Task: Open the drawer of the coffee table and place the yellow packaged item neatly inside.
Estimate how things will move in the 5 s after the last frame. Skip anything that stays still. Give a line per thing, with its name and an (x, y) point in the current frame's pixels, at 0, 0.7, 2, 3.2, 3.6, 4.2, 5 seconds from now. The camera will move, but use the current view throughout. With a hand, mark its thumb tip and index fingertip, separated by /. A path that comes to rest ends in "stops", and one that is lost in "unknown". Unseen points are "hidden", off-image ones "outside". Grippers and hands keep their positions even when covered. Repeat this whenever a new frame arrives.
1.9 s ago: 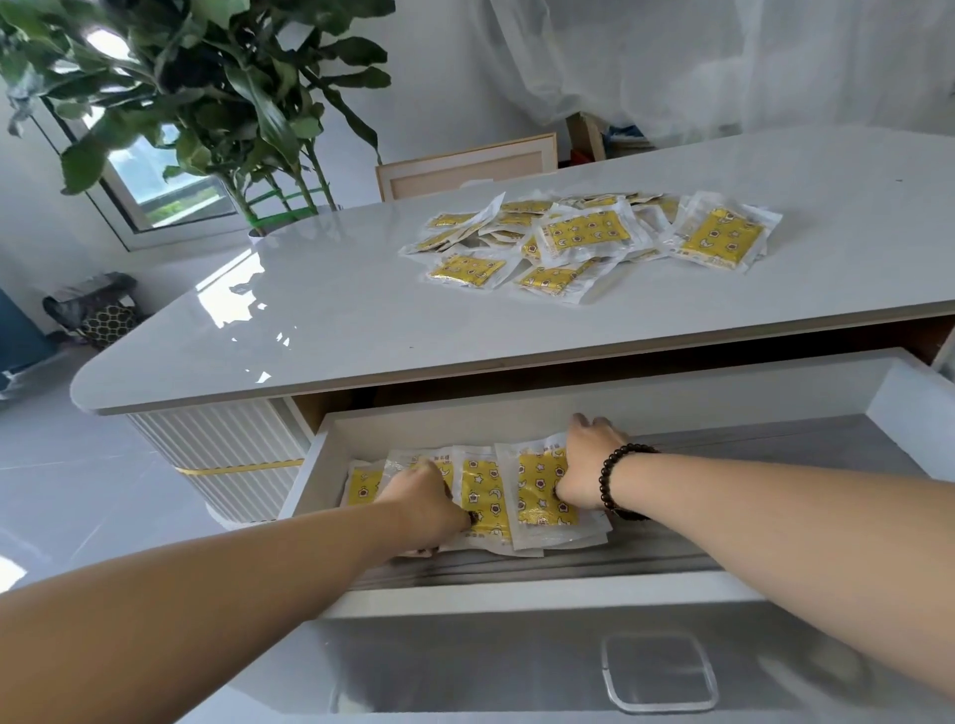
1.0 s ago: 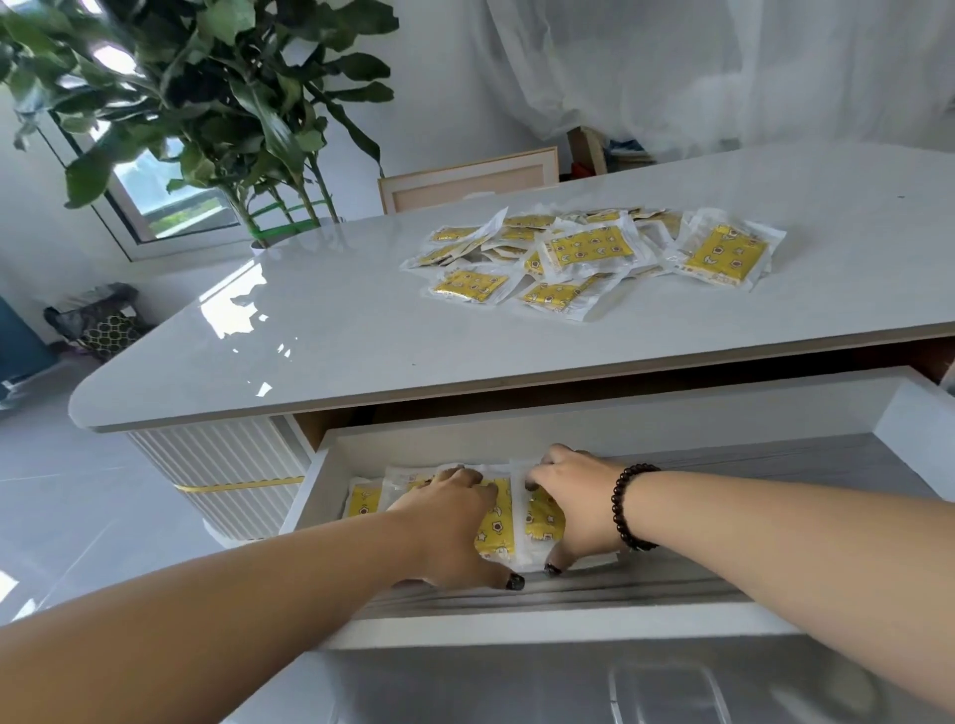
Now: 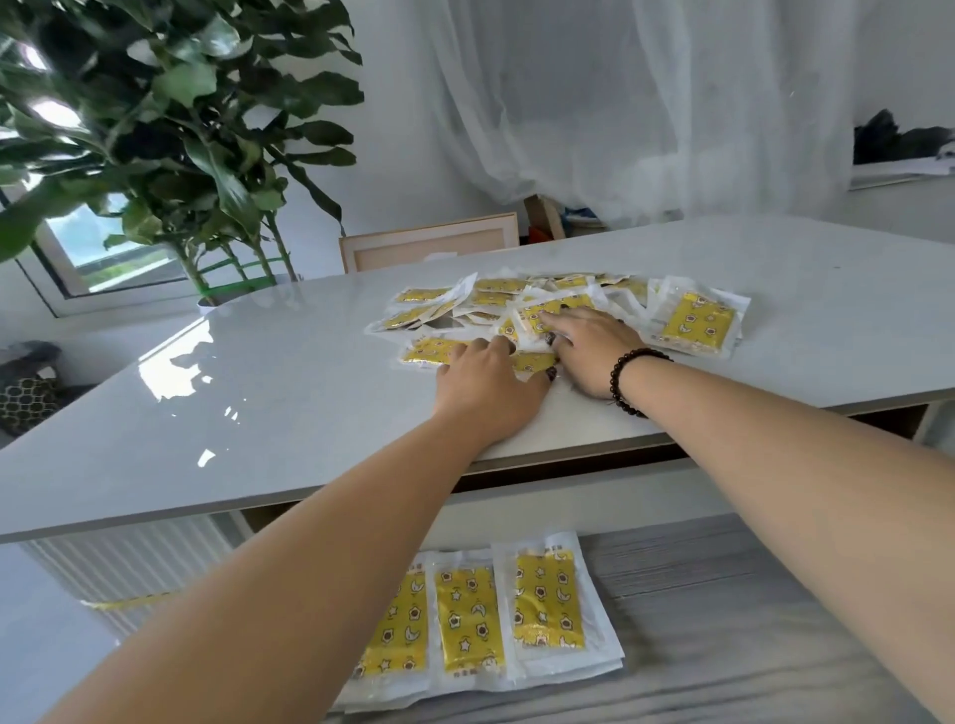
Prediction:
small stack of yellow packets: (533, 361) (530, 378) (451, 322) (492, 333) (495, 334) (501, 353) (490, 381)
yellow patterned packet: (697, 321) (697, 321) (697, 321) (725, 318) (655, 272) (532, 303) (509, 360)
yellow patterned packet: (555, 312) (568, 337) (590, 329) (570, 321) (570, 321) hidden hidden
left hand: (545, 367)/(506, 345) (504, 357)/(457, 319) (435, 337)/(409, 321) (464, 337)/(472, 299) (467, 337)/(471, 306) (476, 332)/(499, 343) (475, 345)/(499, 351)
right hand: (557, 332)/(538, 317) (563, 339)/(615, 280) (552, 347)/(608, 310) (646, 342)/(691, 307) (670, 299)/(672, 248) (556, 314)/(536, 279) (490, 362)/(531, 312)

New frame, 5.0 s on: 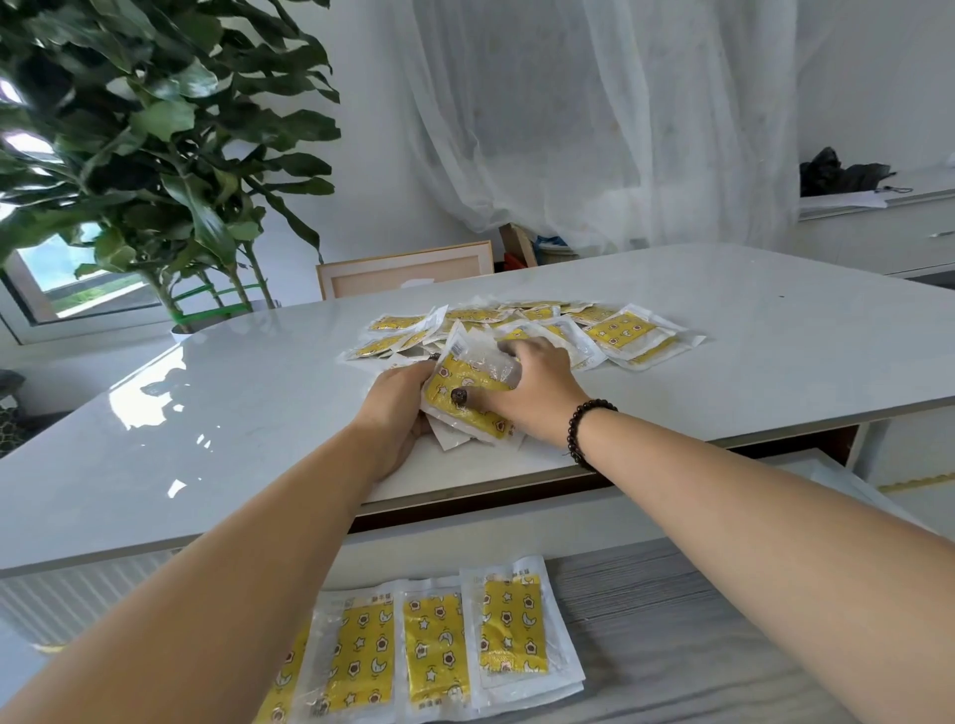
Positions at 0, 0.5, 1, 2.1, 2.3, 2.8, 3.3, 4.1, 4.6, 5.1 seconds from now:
small stack of yellow packets: (455, 411) (478, 414) (463, 358) (486, 387) (469, 340) (494, 373) (498, 380) (517, 620) (467, 578) (484, 592)
yellow patterned packet: (472, 391) (503, 378) (529, 356) (508, 390) (496, 378) (498, 383) (500, 389) (543, 646) (590, 604) (586, 613)
left hand: (441, 375)/(463, 381) (479, 403)/(476, 382) (436, 375)/(431, 357) (499, 409)/(475, 369) (466, 383)/(455, 349) (493, 409)/(485, 382) (494, 410)/(497, 386) (521, 649)/(517, 638) (449, 590)/(470, 586) (466, 607)/(480, 562)
right hand: (455, 392)/(496, 342) (525, 354)/(542, 362) (560, 361)/(545, 344) (511, 348)/(525, 331) (514, 358)/(528, 329) (506, 383)/(514, 365) (512, 397)/(514, 364) (557, 633)/(545, 614) (612, 625)/(593, 610) (591, 606)/(605, 609)

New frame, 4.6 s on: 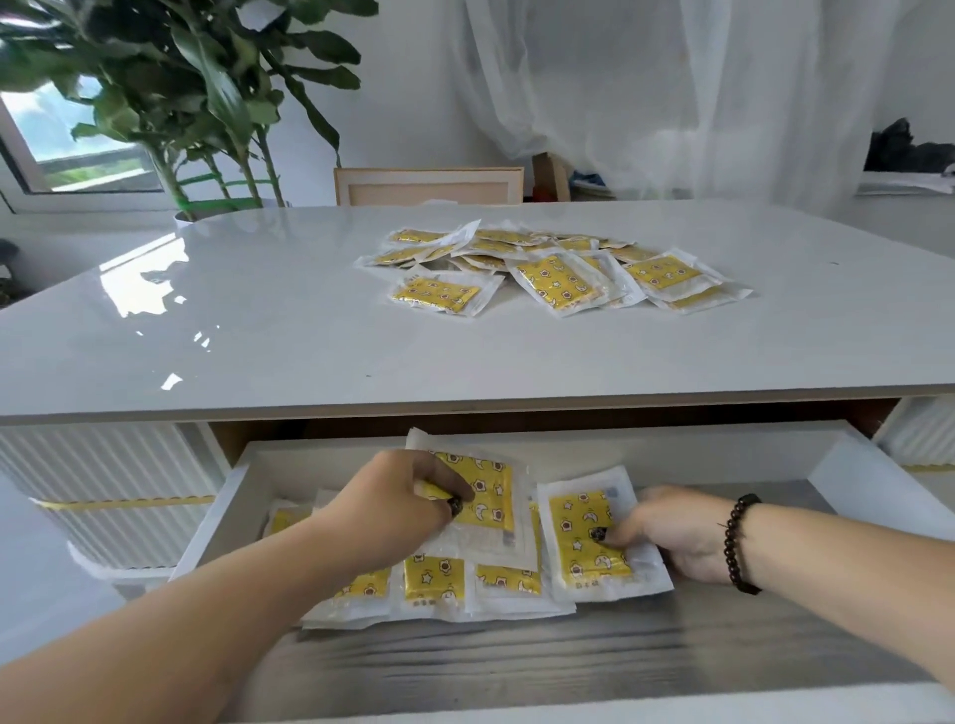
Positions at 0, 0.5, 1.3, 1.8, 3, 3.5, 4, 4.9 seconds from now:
small stack of yellow packets: (475, 493) (493, 508) (617, 530) (646, 526) stops
yellow patterned packet: (557, 281) (557, 281) (557, 281) (557, 281) (557, 281) (553, 287) (567, 330) (612, 339)
small stack of yellow packets: (437, 293) (437, 293) (437, 293) (437, 293) (437, 293) (464, 293) (510, 342) (506, 339)
left hand: (457, 500)/(481, 498) (474, 518)/(494, 478) (496, 512)/(486, 468) (482, 540)/(494, 509) (489, 294)/(481, 261) (509, 253)/(472, 244) (522, 297)/(516, 272) (532, 381)/(482, 332)
right hand: (610, 557)/(593, 540) (592, 537)/(607, 541) (621, 529)/(609, 522) (640, 530)/(639, 514) (609, 275)/(613, 267) (565, 260)/(610, 254) (545, 293)/(561, 297) (587, 420)/(596, 339)

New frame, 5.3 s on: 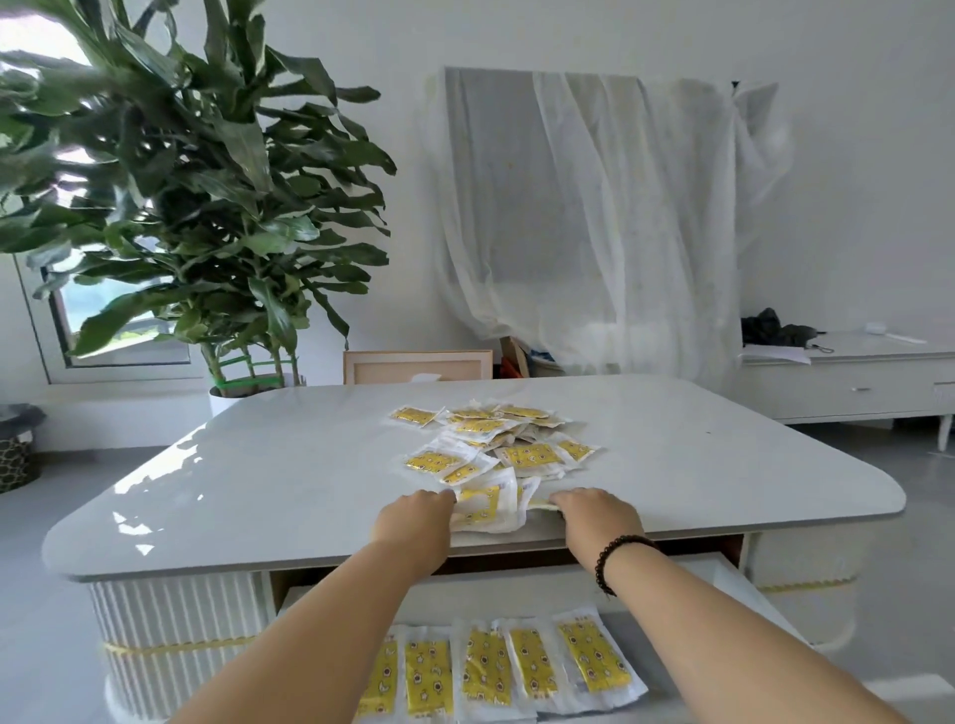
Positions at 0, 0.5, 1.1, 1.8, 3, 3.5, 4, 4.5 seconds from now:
yellow patterned packet: (549, 503) (577, 474) (517, 520) (613, 570) (471, 524) (485, 560) (507, 696) (463, 533)
small stack of yellow packets: (472, 511) (437, 487) (457, 525) (400, 518) (414, 525) (444, 558) (502, 723) (445, 569)
left hand: (430, 516)/(445, 503) (401, 489)/(422, 489) (457, 457)/(463, 495) (397, 480)/(404, 480) (402, 490)/(431, 492) (479, 565)/(429, 452) (522, 632)/(543, 691) (440, 533)/(439, 538)
right hand: (590, 516)/(554, 505) (607, 459)/(595, 463) (548, 509)/(494, 492) (581, 504)/(563, 521) (529, 498)/(533, 537) (530, 484)/(535, 512) (589, 418)/(586, 508) (513, 444)/(511, 464)

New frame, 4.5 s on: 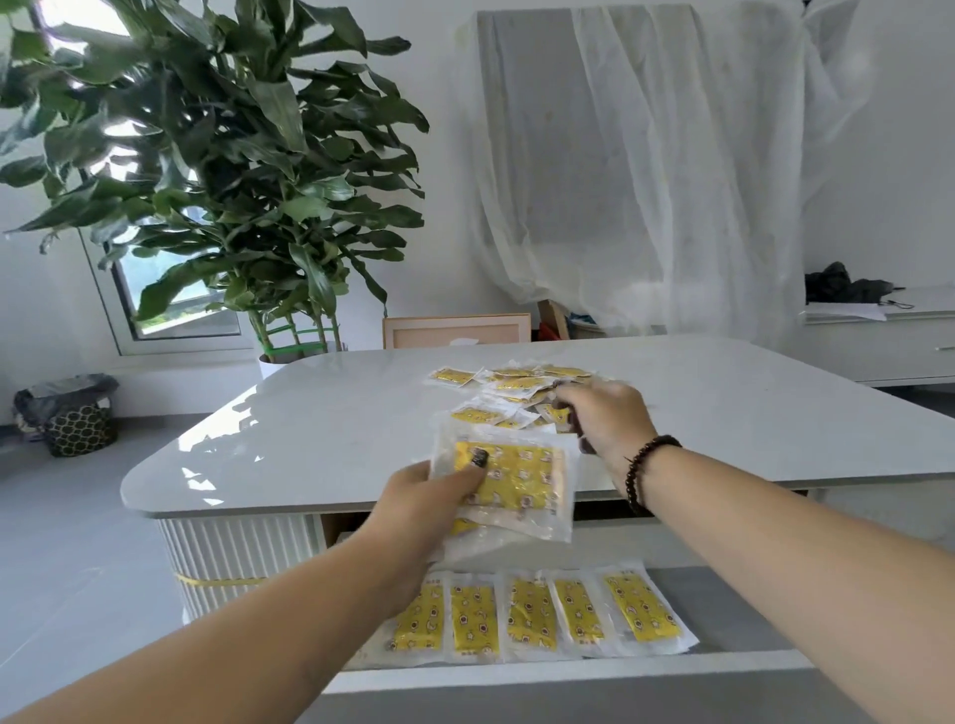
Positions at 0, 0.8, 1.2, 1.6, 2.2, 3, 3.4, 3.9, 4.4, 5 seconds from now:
yellow patterned packet: (507, 475) (460, 461) (451, 439) (470, 463) (433, 524) hidden hidden hidden hidden hidden
small stack of yellow packets: (492, 493) (445, 480) (435, 464) (449, 491) (421, 546) (428, 569) (446, 609) (490, 643) (501, 639) (529, 567)
yellow patterned packet: (533, 458) (540, 455) (570, 386) (538, 426) (543, 529) (524, 588) (527, 552) (558, 567) (555, 553) (714, 564)
left hand: (484, 473)/(483, 480) (436, 447)/(445, 455) (421, 421)/(433, 442) (447, 446)/(449, 472) (462, 488)/(459, 514) (476, 467)/(498, 527) (486, 484)/(501, 538) (515, 531)/(520, 557) (517, 519)/(513, 562) (521, 556)/(540, 523)
right hand: (557, 389)/(556, 408) (551, 451)/(556, 448) (597, 381)/(599, 375) (555, 431)/(555, 416) (574, 527)/(550, 445) (499, 521)/(477, 457) (525, 497)/(534, 475) (519, 473)/(546, 458) (546, 524)/(545, 524) (695, 549)/(723, 559)

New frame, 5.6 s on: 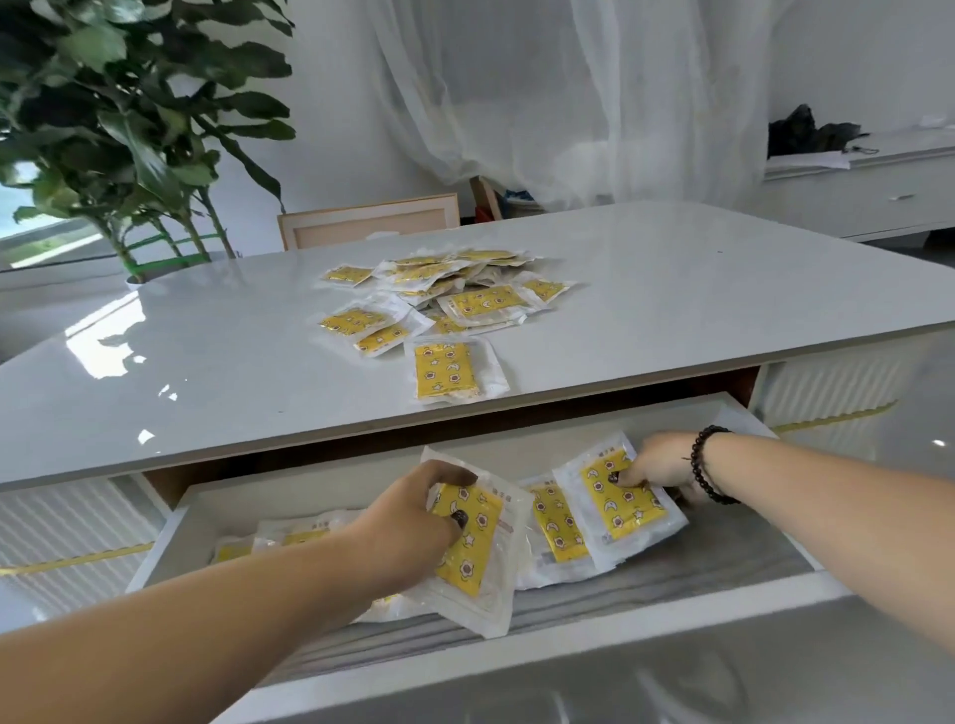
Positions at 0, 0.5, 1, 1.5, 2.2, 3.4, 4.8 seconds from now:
small stack of yellow packets: (469, 537) (549, 496) (577, 465) (665, 488) (663, 499) stops
yellow patterned packet: (621, 493) (620, 512) stops
yellow patterned packet: (445, 369) (445, 369) (445, 369) (445, 369) (445, 369) (460, 395) (471, 405)
left hand: (457, 523)/(479, 479) (549, 496)/(511, 454) (537, 493)/(566, 474) (533, 483)/(552, 469) (489, 441)/(508, 436) (470, 407)/(481, 414) (484, 405)/(493, 412)
right hand: (609, 488)/(624, 490) (615, 442)/(641, 468) (582, 458)/(575, 456) (666, 454)/(684, 451) (603, 436)/(601, 436) (472, 332)/(474, 294) (508, 342)/(503, 346)

